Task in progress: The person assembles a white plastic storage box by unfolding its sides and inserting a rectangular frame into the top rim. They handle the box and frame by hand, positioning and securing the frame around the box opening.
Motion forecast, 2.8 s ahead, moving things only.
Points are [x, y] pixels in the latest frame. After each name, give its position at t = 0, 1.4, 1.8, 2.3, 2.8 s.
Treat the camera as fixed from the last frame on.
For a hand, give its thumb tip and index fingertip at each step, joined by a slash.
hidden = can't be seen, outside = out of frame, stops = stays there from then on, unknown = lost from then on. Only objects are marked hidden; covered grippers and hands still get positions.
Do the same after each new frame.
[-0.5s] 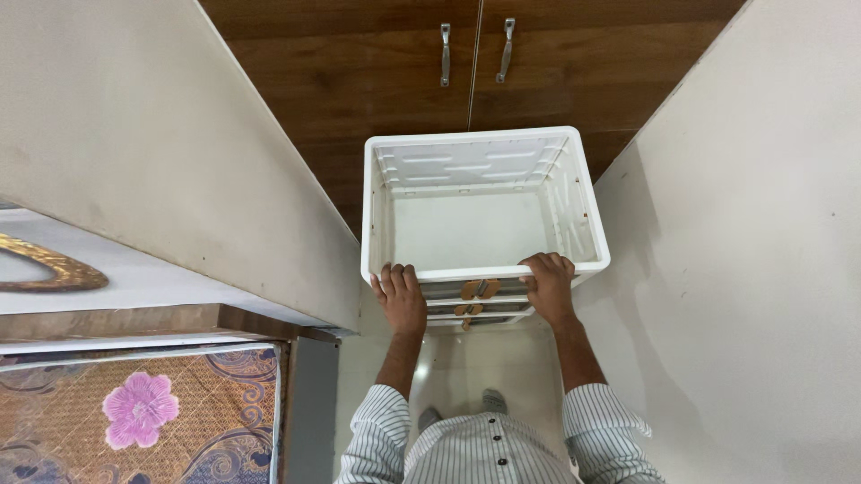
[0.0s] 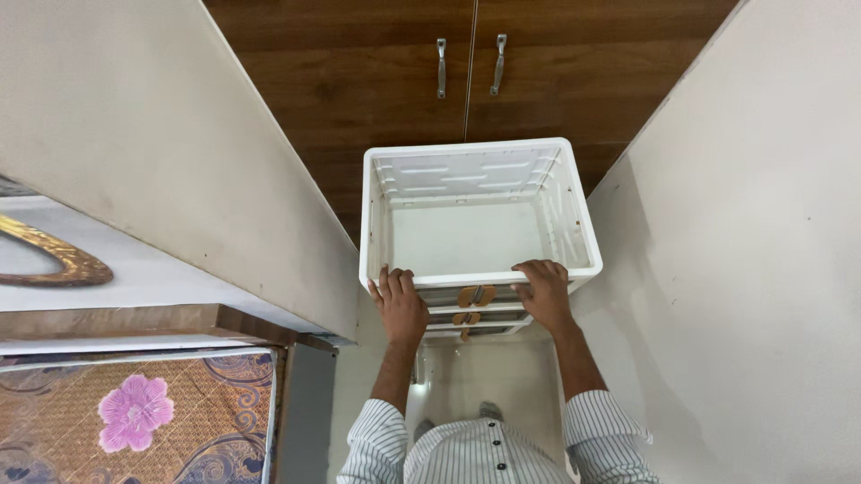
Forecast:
left hand: [414, 298]/[409, 274] [491, 281]/[494, 271] [545, 278]/[553, 270] [564, 275]/[566, 271] [549, 282]/[559, 269]
right hand: [514, 285]/[515, 270] [582, 272]/[589, 264] [600, 272]/[606, 264] stops

